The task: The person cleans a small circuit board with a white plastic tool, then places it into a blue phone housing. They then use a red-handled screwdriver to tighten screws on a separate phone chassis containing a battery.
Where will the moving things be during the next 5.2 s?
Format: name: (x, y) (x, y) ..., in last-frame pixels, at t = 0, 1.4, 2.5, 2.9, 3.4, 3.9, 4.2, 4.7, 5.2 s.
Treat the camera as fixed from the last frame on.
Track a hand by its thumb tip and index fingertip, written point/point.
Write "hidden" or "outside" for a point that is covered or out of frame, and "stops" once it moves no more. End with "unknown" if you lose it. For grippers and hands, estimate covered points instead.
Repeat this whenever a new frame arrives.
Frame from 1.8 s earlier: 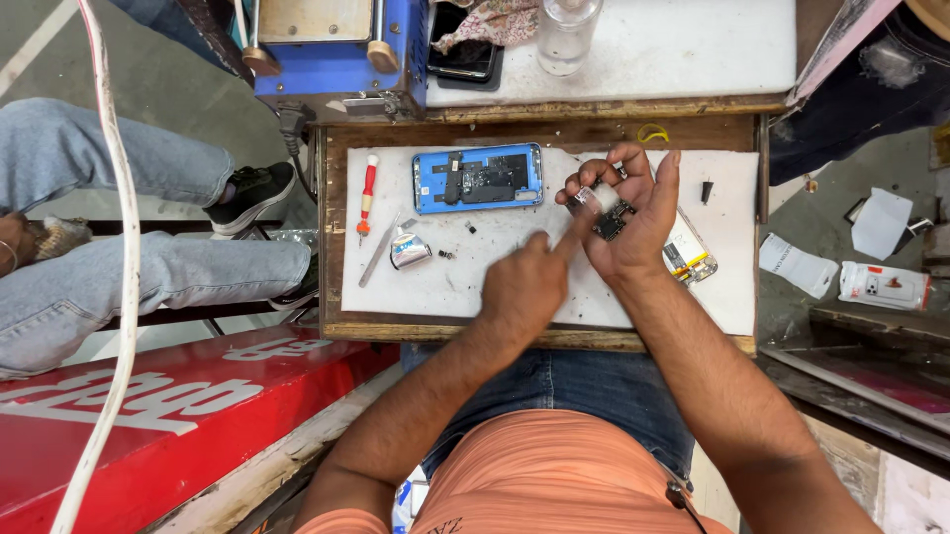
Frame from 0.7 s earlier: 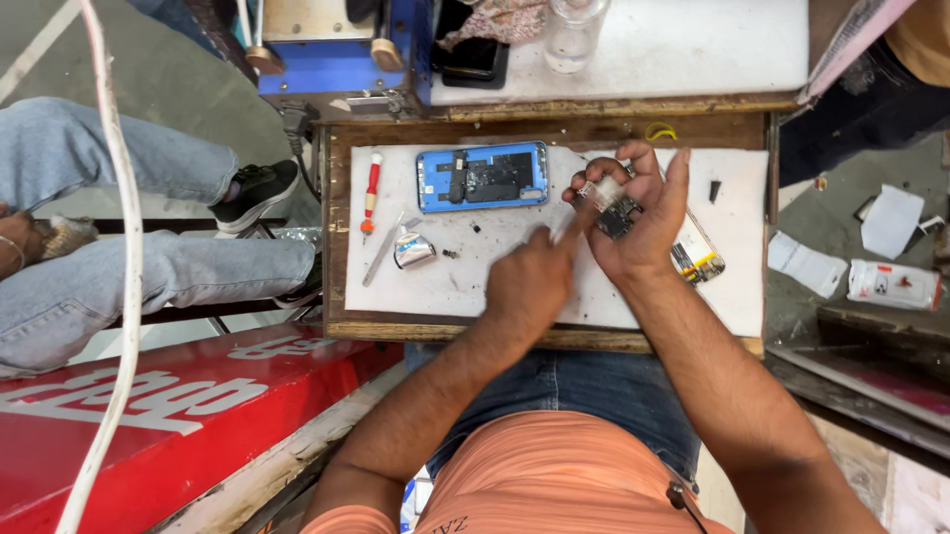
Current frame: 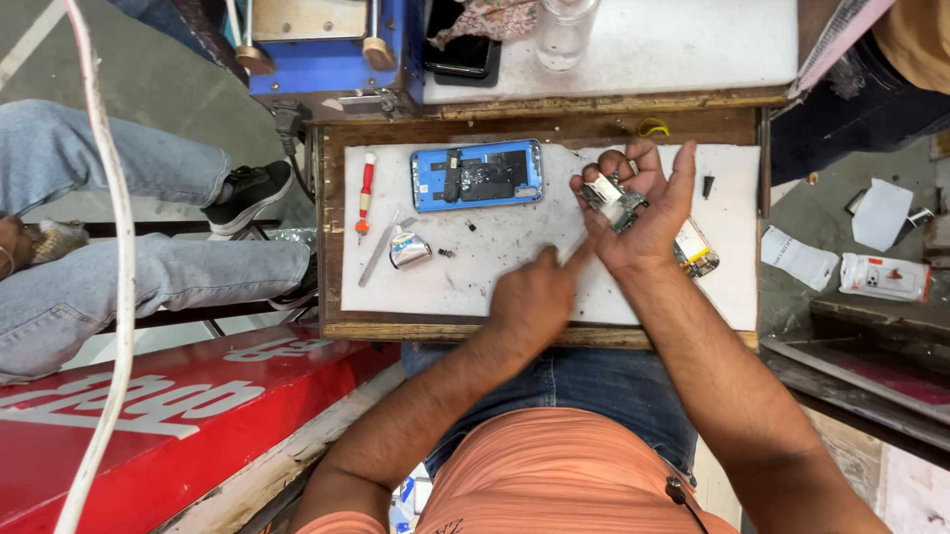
small black circuit board: (613, 202) (611, 202) (614, 203) (611, 199) (603, 212) (607, 245) (608, 251) (594, 259) (591, 262)
white plastic toothbrush: (582, 252) (580, 249) (577, 244) (396, 177) (380, 215) stops
left hand: (559, 266)/(591, 217) (557, 268)/(591, 219) (564, 272)/(593, 223) (396, 214)/(390, 184) (519, 255)/(513, 215) (585, 275)/(565, 227) (593, 291)/(592, 247) (563, 278)/(573, 252) (557, 278)/(567, 252)
right hand: (696, 141)/(634, 157) (695, 140)/(632, 160) (696, 140)/(635, 162) (698, 138)/(633, 148) (685, 151)/(622, 153) (640, 219)/(659, 202) (627, 234)/(667, 214) (622, 263)/(661, 241) (621, 274)/(659, 260)

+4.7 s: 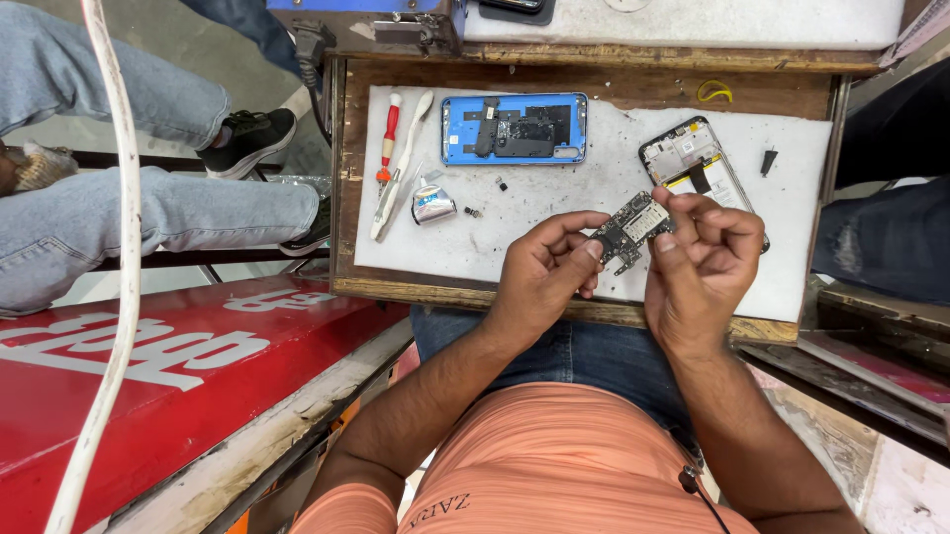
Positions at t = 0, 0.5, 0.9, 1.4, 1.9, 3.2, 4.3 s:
small black circuit board: (631, 231) (628, 235) (610, 233) (604, 222) (601, 241) (593, 228) (610, 232)
left hand: (595, 249)/(607, 222) (591, 249)/(603, 222) (579, 233)/(586, 206) (585, 253)/(580, 193) (581, 225)/(567, 231) (443, 177)/(427, 169) (571, 258)/(575, 249)
right hand: (662, 238)/(709, 218) (659, 250)/(705, 238) (635, 243)/(646, 200) (633, 233)/(637, 199) (616, 246)/(625, 217) (582, 255)/(602, 208) (604, 248)/(606, 226)

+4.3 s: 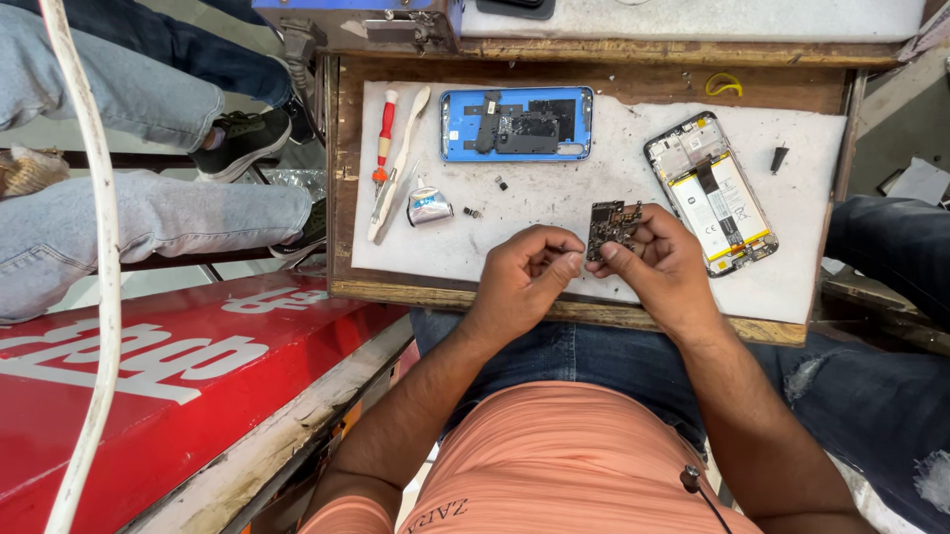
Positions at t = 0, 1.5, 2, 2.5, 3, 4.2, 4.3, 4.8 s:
small black circuit board: (613, 231) (604, 224) (603, 224) (605, 223) (605, 226) (607, 251) (613, 257) (599, 241)
left hand: (574, 259)/(578, 249) (587, 240)/(587, 223) (590, 238)/(590, 223) (589, 237)/(590, 223) (583, 232)/(585, 219) (569, 262)/(570, 251) (571, 267)/(573, 256) (550, 247)/(550, 237)
right hand: (608, 248)/(609, 225) (595, 248)/(603, 194) (597, 248)/(604, 195) (597, 248)/(605, 195) (599, 247)/(602, 193) (608, 260)/(592, 217) (614, 262)/(598, 220) (606, 254)/(592, 209)

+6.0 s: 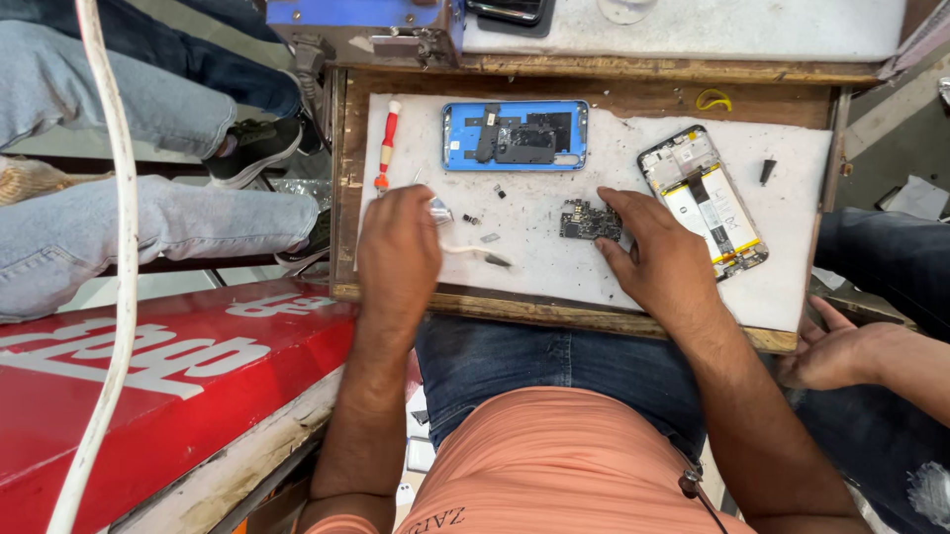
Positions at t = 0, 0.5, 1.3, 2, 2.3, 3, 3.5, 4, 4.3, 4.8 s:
white plastic toothbrush: (445, 248) (439, 285) (537, 252) (592, 232) (587, 232) (587, 236) (577, 250) (583, 234) (588, 237) (582, 272)
left hand: (421, 207)/(422, 191) (457, 302)/(461, 276) (525, 262)/(526, 236) (563, 267)/(587, 221) (550, 273)/(580, 228) (546, 284)/(578, 235) (554, 283)/(578, 235) (558, 282)/(581, 233) (560, 287)/(582, 238) (559, 303)/(579, 254)
right hand: (598, 244)/(604, 190) (596, 248)/(611, 199) (592, 249)/(611, 202) (593, 249)/(618, 197) (595, 248)/(619, 197) (594, 247)/(620, 199) (594, 246)/(617, 202) (607, 257)/(616, 200) (606, 254)/(619, 202) (600, 252)/(616, 211)

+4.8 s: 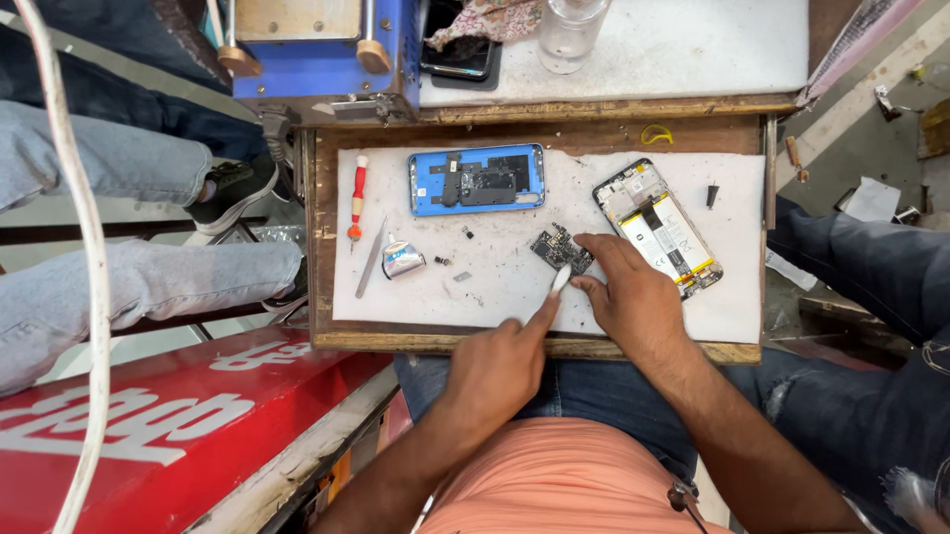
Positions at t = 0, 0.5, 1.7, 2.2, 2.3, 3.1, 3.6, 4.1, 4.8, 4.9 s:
white plastic toothbrush: (546, 306) (537, 273) (553, 270) (486, 272) (492, 271) (549, 278) (552, 274) (553, 270) (497, 275) (498, 275)
left hand: (537, 332)/(551, 283) (528, 313)/(537, 259) (536, 312)/(549, 258) (488, 296)/(482, 255) (493, 298)/(480, 249) (536, 314)/(553, 265) (540, 307)/(556, 263) (537, 307)/(556, 265) (499, 314)/(499, 263) (502, 310)/(500, 260)
right hand: (571, 280)/(582, 239) (561, 275)/(576, 217) (565, 274)/(581, 224) (571, 248)/(571, 234) (578, 245)/(574, 229) (571, 272)/(580, 218) (571, 275)/(578, 213) (573, 276)/(579, 219) (574, 276)/(576, 213) (565, 267)/(576, 207)

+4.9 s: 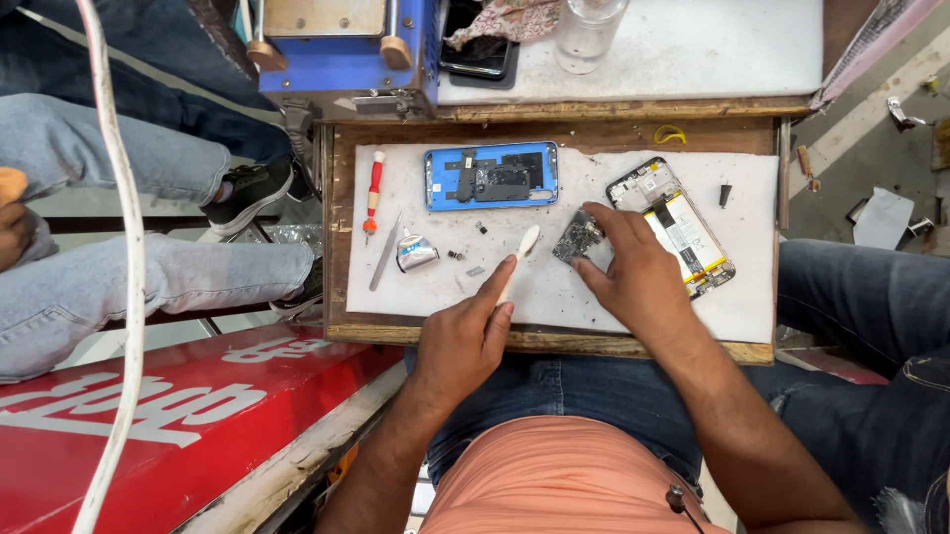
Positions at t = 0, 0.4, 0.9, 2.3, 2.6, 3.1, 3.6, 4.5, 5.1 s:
small black circuit board: (579, 236) (575, 243) (572, 243) (589, 239) (583, 243) (590, 238) (554, 259) (611, 262) (612, 252)
white plastic toothbrush: (511, 270) (530, 272) (533, 262) (378, 229) (341, 234) stops
left hand: (512, 307)/(511, 256) (531, 307)/(538, 266) (536, 302)/(547, 264) (392, 264)/(374, 231) (356, 251)/(336, 222) (356, 242)/(337, 214) (534, 275)/(527, 262) (511, 273)/(503, 243) (330, 213)/(314, 200)
right hand: (576, 266)/(587, 206) (579, 276)/(578, 223) (569, 274)/(581, 217) (599, 241)/(588, 233) (603, 239)/(586, 240) (607, 236)/(593, 233) (555, 270)/(551, 260) (681, 221)/(591, 226) (690, 211)/(610, 215)

